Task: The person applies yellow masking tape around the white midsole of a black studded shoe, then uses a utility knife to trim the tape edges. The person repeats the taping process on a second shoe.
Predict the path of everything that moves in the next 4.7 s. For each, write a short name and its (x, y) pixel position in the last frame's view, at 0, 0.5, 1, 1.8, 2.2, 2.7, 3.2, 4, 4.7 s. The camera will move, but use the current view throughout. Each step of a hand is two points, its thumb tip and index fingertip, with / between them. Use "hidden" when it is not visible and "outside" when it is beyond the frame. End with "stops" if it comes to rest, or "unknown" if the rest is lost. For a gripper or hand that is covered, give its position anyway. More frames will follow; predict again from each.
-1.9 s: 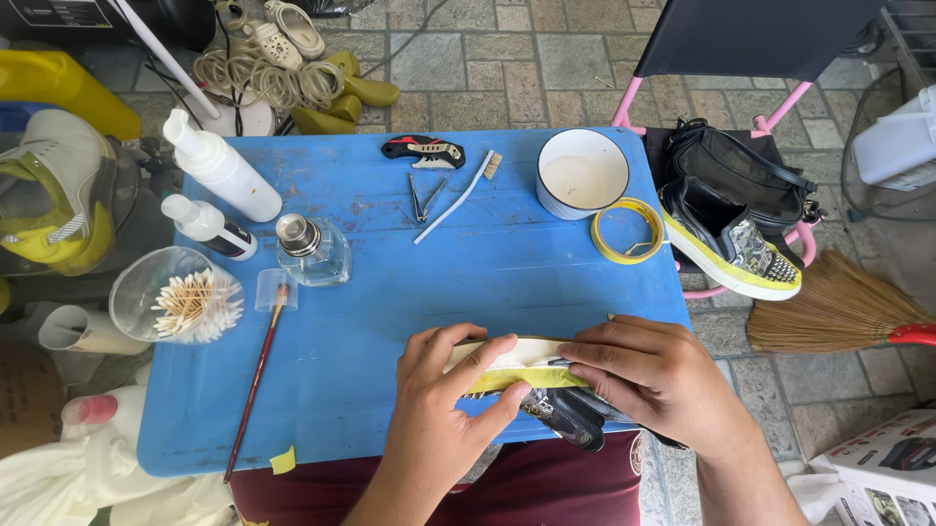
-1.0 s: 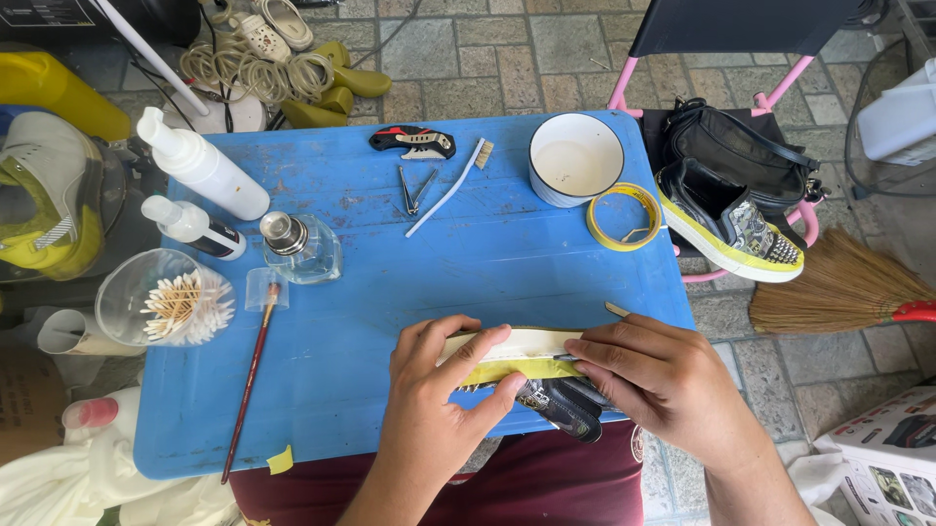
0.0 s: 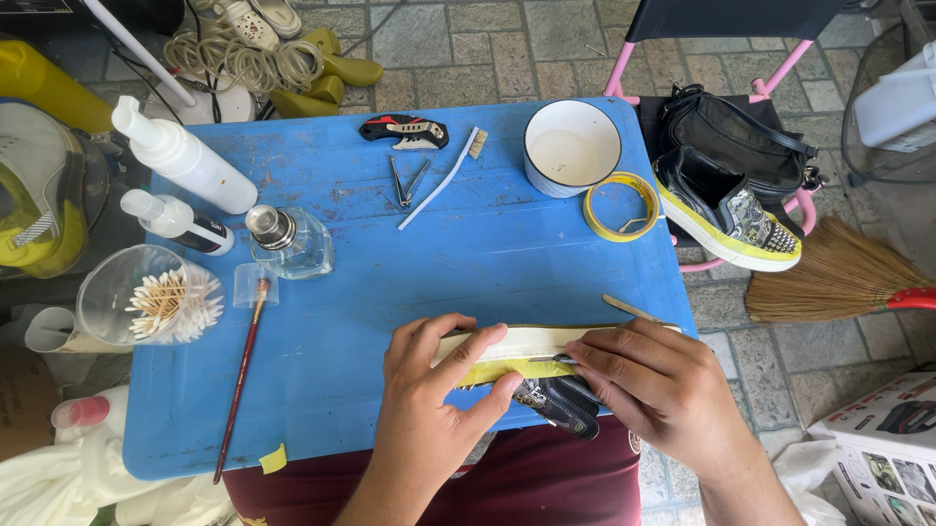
slim craft utility knife: (632, 365) (628, 357) (623, 356) (623, 356) (623, 357) (653, 366) (644, 366) stops
left hand: (515, 382)/(503, 331) (515, 379)/(503, 325) (517, 379)/(505, 325) (520, 382)/(508, 328) (519, 379)/(507, 326) (518, 386)/(504, 334) (522, 391)/(521, 339) stops
right hand: (585, 379)/(576, 350) (582, 381)/(567, 348) (566, 370)/(561, 342) (570, 372)/(562, 345) (569, 372)/(561, 342) (601, 372)/(598, 346) (591, 391)/(582, 359) stops

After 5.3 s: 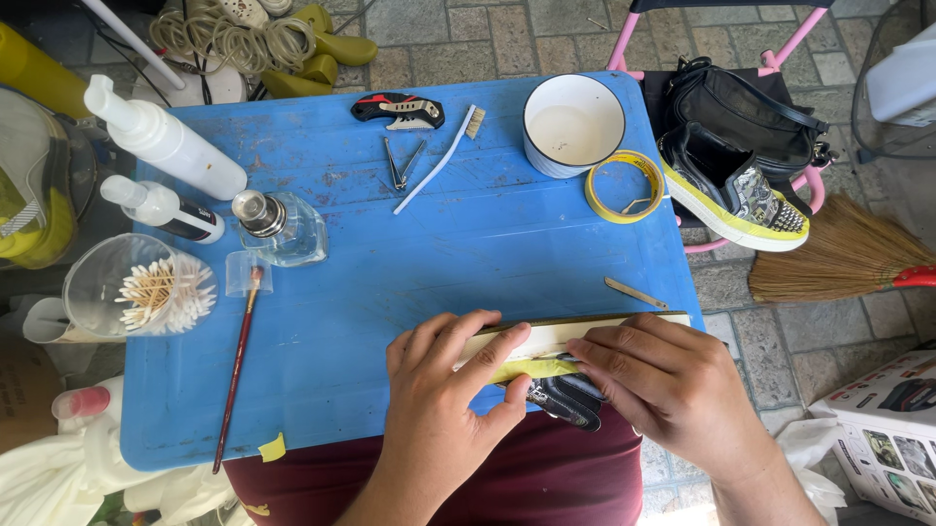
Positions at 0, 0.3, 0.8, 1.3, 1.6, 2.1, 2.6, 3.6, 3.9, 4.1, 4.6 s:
black studded shoe with yellow tape: (546, 368) (543, 369) (543, 372) (543, 371) (542, 371) (541, 370) (542, 370) (542, 372) (550, 372) (549, 374) (526, 361)
slim craft utility knife: (642, 355) (652, 362) (647, 365) (647, 363) (646, 362) (645, 361) (642, 360) (648, 370) (653, 385) (649, 393) (619, 387)
left hand: (525, 383)/(522, 328) (524, 385)/(519, 332) (522, 388)/(520, 334) (522, 387)/(520, 333) (523, 387)/(521, 333) (523, 386)/(520, 332) (523, 386)/(521, 332) (520, 388)/(517, 334) (550, 422)/(517, 337) (537, 424)/(520, 333) (510, 415)/(485, 342)
right hand: (591, 378)/(577, 348) (605, 382)/(587, 347) (600, 384)/(582, 349) (595, 380)/(582, 346) (594, 378)/(582, 346) (598, 380)/(580, 348) (592, 378)/(578, 348) (608, 385)/(594, 352) (616, 403)/(603, 362) (612, 410)/(598, 369) (581, 414)/(559, 366)

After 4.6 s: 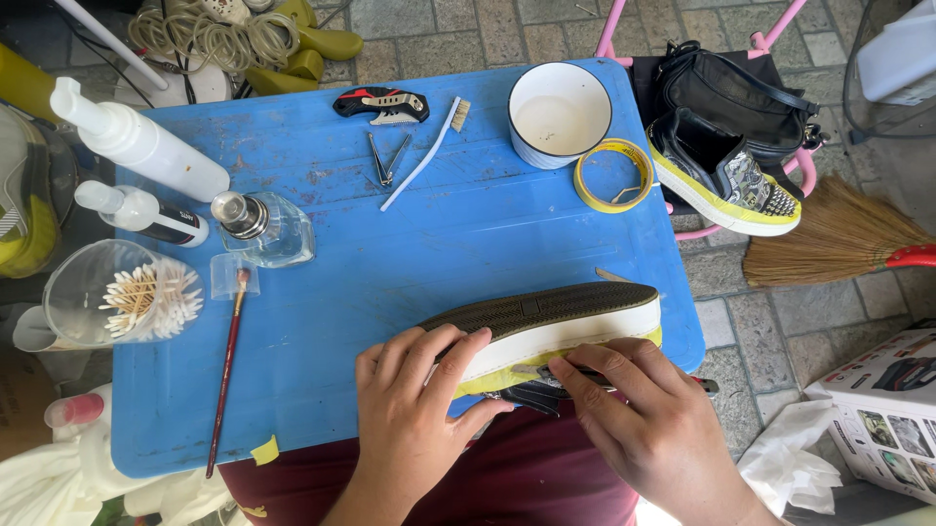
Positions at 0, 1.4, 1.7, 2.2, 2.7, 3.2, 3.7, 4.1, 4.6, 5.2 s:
black studded shoe with yellow tape: (524, 354) (524, 353) (526, 352) (524, 351) (523, 347) (521, 344) (517, 335) (518, 345) stops
slim craft utility knife: (617, 377) (634, 374) (644, 374) (656, 372) (671, 370) (682, 365) (672, 327) (674, 345) (683, 356) (681, 354)
left hand: (509, 407)/(481, 335) (511, 410)/(484, 333) (511, 409)/(484, 332) (512, 408)/(483, 330) (511, 409)/(483, 328) (512, 405)/(482, 325) (584, 399)/(527, 288) (569, 403)/(529, 308) (566, 411)/(525, 312) (565, 411)/(524, 313)
right hand: (579, 405)/(556, 358) (591, 385)/(576, 351) (600, 385)/(584, 348) (611, 385)/(595, 346) (626, 381)/(612, 343) (638, 376)/(624, 338) (632, 335)/(622, 305) (630, 370)/(612, 331) (631, 383)/(609, 340) (629, 380)/(610, 338)

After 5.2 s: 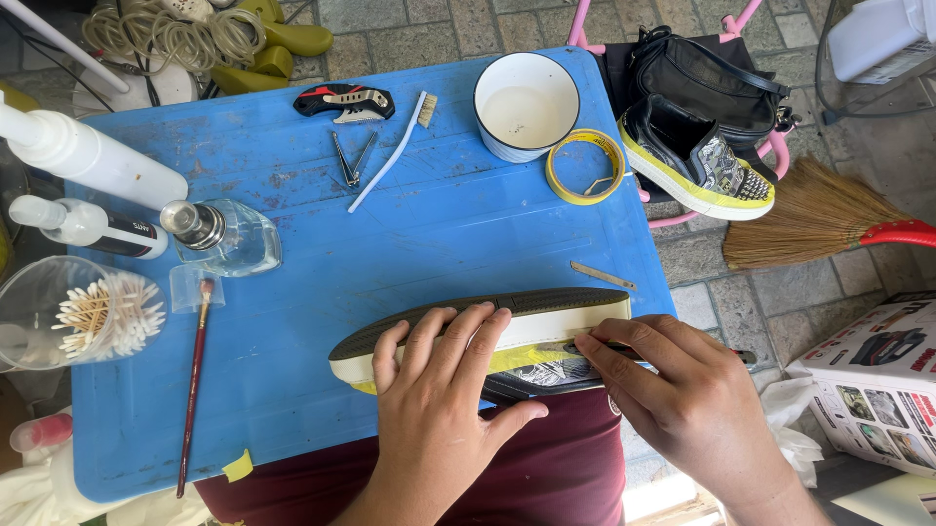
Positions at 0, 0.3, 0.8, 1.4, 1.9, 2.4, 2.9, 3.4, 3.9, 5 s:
slim craft utility knife: (655, 351) (655, 349) (653, 348) (665, 355) (669, 351) (664, 324) stops
right hand: (605, 378)/(583, 337) (605, 378)/(582, 337) (603, 378)/(583, 338) (610, 379)/(591, 337) (615, 378)/(595, 336) (604, 355)/(588, 326) stops

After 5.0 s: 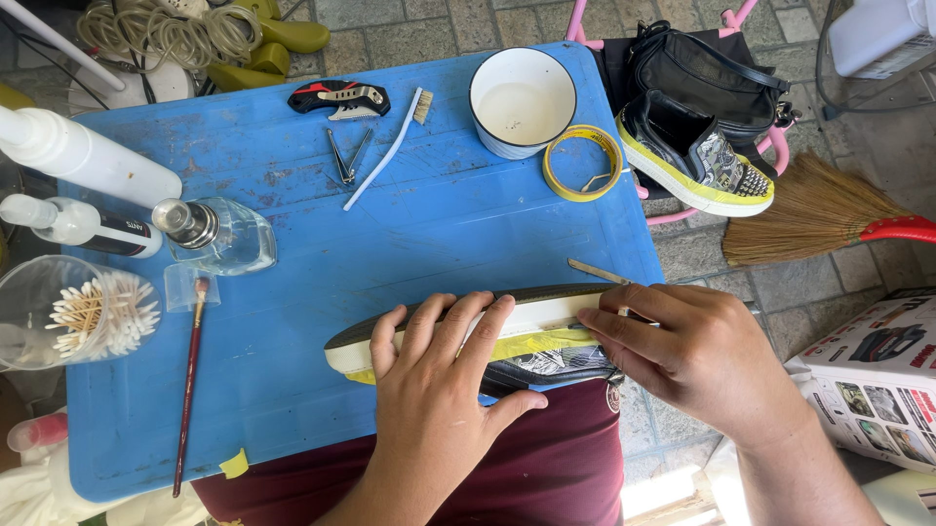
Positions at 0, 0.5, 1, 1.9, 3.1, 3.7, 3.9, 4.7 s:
black studded shoe with yellow tape: (484, 340) (484, 341) (484, 340) (484, 340) (484, 339) (483, 339) (482, 341) (453, 341)
slim craft utility knife: (658, 316) (658, 319) (655, 321) (657, 324) (670, 317) (666, 319) (664, 319) (654, 341)
left hand: (547, 409)/(501, 304) (548, 407)/(502, 302) (547, 408)/(501, 303) (546, 405)/(501, 302) (546, 405)/(502, 305) (547, 405)/(502, 302) (546, 407)/(502, 305) (506, 398)/(480, 304)

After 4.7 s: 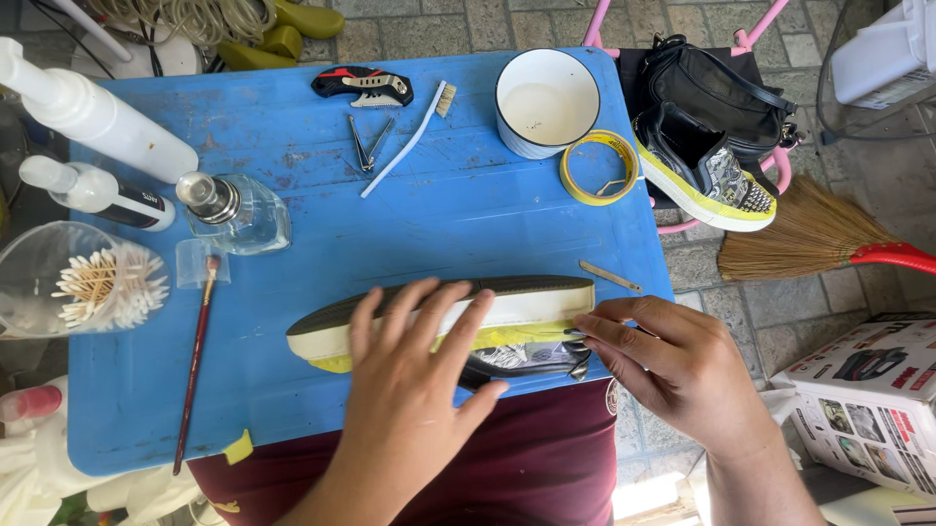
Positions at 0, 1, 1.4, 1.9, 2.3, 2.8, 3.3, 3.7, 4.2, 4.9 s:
black studded shoe with yellow tape: (453, 332) (446, 329) (443, 327) (445, 325) (448, 326) (449, 326) (447, 325) (447, 327) (448, 324) (477, 439)
slim craft utility knife: (651, 338) (628, 333) (631, 338) (645, 343) (656, 341) (652, 333) (651, 329) (647, 330) (647, 330) (683, 384)
left hand: (503, 390)/(482, 295) (536, 369)/(505, 291) (534, 368)/(503, 291) (535, 366)/(504, 289) (535, 366)/(505, 289) (536, 369)/(505, 288) (537, 370)/(505, 290) (534, 369)/(502, 291) (532, 377)/(504, 286) (505, 481)/(495, 363)
right hand: (592, 351)/(587, 329) (590, 357)/(566, 318) (585, 350)/(574, 318) (600, 351)/(592, 319) (605, 347)/(600, 322) (602, 344)/(603, 317) (606, 340)/(609, 314) (607, 336)/(609, 313) (610, 332)/(611, 312) (635, 391)/(631, 363)

